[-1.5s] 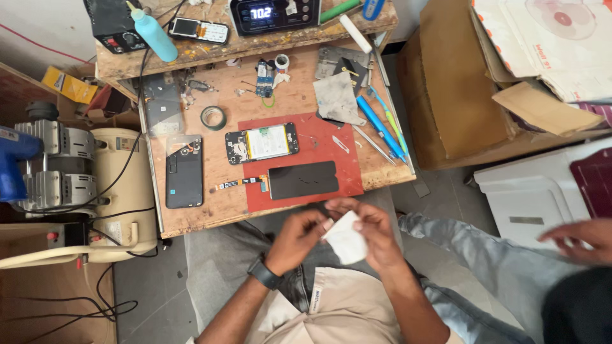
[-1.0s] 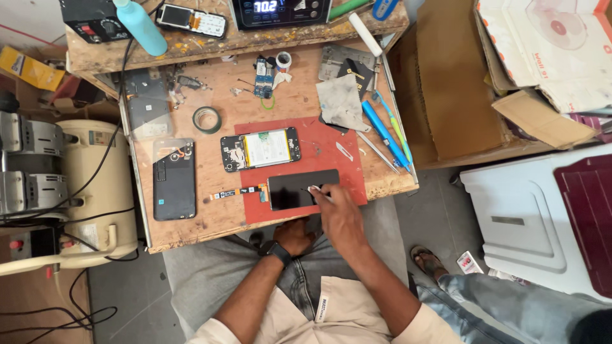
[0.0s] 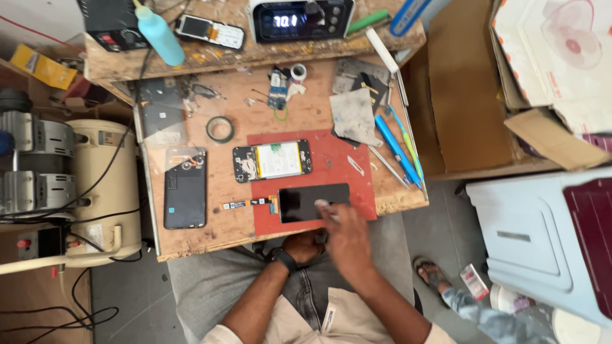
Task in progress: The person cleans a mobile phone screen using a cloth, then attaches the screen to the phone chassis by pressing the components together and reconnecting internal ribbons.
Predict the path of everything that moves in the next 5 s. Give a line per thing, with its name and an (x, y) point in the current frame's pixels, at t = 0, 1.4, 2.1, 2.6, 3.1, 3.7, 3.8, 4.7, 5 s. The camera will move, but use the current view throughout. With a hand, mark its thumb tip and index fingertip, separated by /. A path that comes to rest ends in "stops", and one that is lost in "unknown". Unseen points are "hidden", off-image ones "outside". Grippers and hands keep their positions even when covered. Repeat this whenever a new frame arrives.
small white cleaning cloth: (322, 204) (282, 201) (283, 199) (283, 195) (300, 215) (319, 214) (303, 217) (291, 202) (320, 206)
right hand: (332, 228)/(320, 202) (295, 221)/(283, 200) (293, 216)/(283, 195) (295, 212)/(282, 192) (314, 235)/(299, 213) (329, 239)/(319, 214) (313, 241)/(303, 218) (301, 225)/(294, 203) (326, 229)/(322, 203)

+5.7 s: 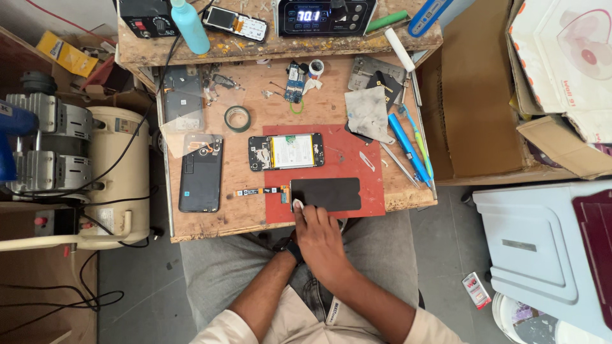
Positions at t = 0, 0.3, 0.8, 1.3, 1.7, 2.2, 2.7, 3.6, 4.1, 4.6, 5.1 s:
small white cleaning cloth: (297, 204) (305, 187) (291, 181) (337, 180) (366, 179) (315, 197) (363, 195) (328, 204) (363, 194) (303, 188) (360, 181)
left hand: (328, 226)/(328, 223) (326, 251)/(327, 235) (329, 238)/(326, 221) (331, 241)/(325, 228) (330, 241)/(323, 229) (326, 244)/(322, 236) (330, 240)/(324, 228) (327, 240)/(324, 223) (329, 240)/(323, 227) (327, 241)/(325, 233) (330, 240)/(324, 228)
right hand: (305, 227)/(299, 202) (313, 216)/(308, 186) (299, 205)/(293, 178) (341, 203)/(340, 177) (369, 203)/(370, 175) (322, 221)/(318, 194) (371, 216)/(370, 190) (334, 223)/(331, 199) (371, 212)/(369, 190) (310, 204)/(304, 184) (366, 196)/(364, 175)

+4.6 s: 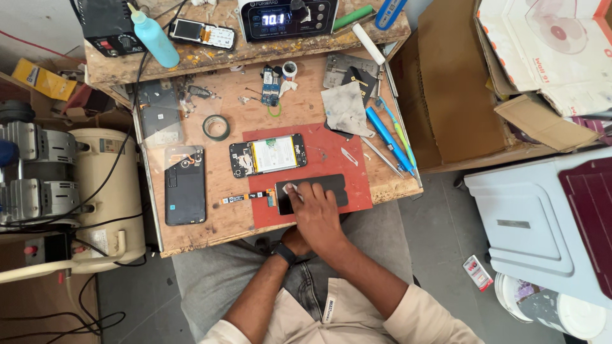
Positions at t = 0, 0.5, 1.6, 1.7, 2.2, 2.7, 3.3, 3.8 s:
small white cleaning cloth: (289, 188) (345, 176) (284, 202) (282, 205) (284, 209) (283, 207) (348, 205) (365, 232)
left hand: (322, 239)/(320, 232) (325, 238)/(318, 226) (321, 233)/(319, 213) (320, 234)/(319, 220) (319, 237)/(318, 225) (316, 228)/(315, 217) (322, 238)/(317, 225) (344, 233)/(353, 229)
right hand: (296, 204)/(290, 185) (352, 191)/(348, 170) (292, 218)/(284, 197) (293, 225)/(284, 203) (298, 228)/(285, 206) (291, 229)/(283, 204) (362, 220)/(353, 197) (378, 232)/(369, 227)

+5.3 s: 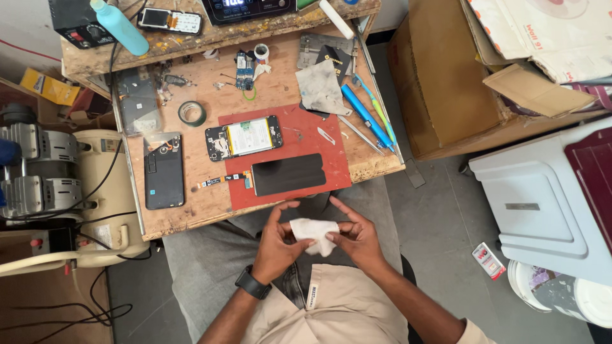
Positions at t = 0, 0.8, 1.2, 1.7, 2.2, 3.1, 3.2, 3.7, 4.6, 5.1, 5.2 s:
small white cleaning cloth: (315, 235) (317, 229) (316, 227) (321, 240) (320, 233) (317, 241) (317, 237) (324, 236) (350, 240) (338, 233) (337, 233)
left hand: (313, 242)/(298, 204) (311, 239)/(303, 217) (307, 236)/(301, 218) (292, 242)/(296, 243) (297, 229)/(299, 213) (310, 231)/(318, 236) (311, 227)/(320, 234) (318, 240)/(323, 230) (289, 223)/(280, 206) (274, 196)/(263, 159) (273, 196)/(262, 160)
right hand: (328, 235)/(333, 199) (329, 233)/(327, 213) (329, 236)/(327, 214) (346, 236)/(345, 236) (344, 225)/(338, 225) (325, 247)/(324, 235) (325, 247)/(322, 232) (325, 241)/(321, 220) (345, 234)/(354, 237) (332, 231)/(337, 232) (329, 230)/(332, 228)

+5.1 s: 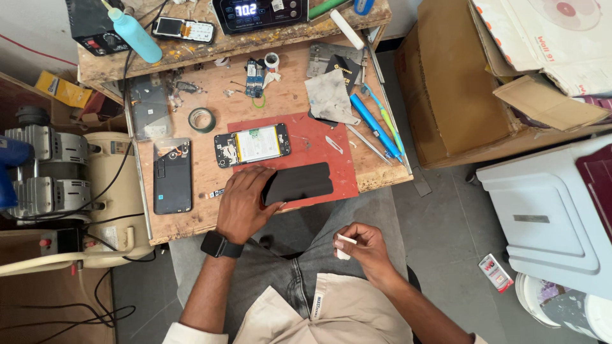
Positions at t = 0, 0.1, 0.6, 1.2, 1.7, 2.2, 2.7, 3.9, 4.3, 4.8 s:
small white cleaning cloth: (344, 247) (344, 246) (348, 225) (272, 204) (308, 189) (267, 197) (310, 177) (331, 164) (259, 199) (309, 183)
left hand: (281, 207)/(272, 170) (280, 206)/(271, 170) (285, 211)/(272, 182) (301, 233)/(298, 229) (306, 233)/(300, 227) (303, 233)/(304, 224) (308, 233)/(302, 227) stops
right hand: (338, 244)/(343, 245) (336, 243)/(338, 240) (349, 224)/(350, 211) (274, 206)/(270, 197) (309, 191)/(310, 185) (267, 200)/(266, 194) (309, 179)/(310, 171) (329, 165)/(332, 163) (266, 203)/(265, 197) (308, 188)/(311, 180)

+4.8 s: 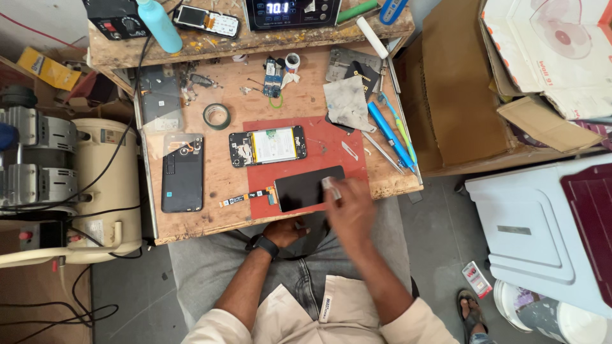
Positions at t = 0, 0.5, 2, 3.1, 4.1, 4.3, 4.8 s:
small white cleaning cloth: (330, 185) (349, 187) (297, 207) (344, 184) (284, 184) (339, 172) (278, 182)
right hand: (329, 190)/(332, 182) (344, 190)/(347, 182) (312, 212)/(299, 206) (343, 186)/(343, 178) (289, 190)/(290, 184) (337, 172)/(339, 166) (281, 188)/(281, 181)

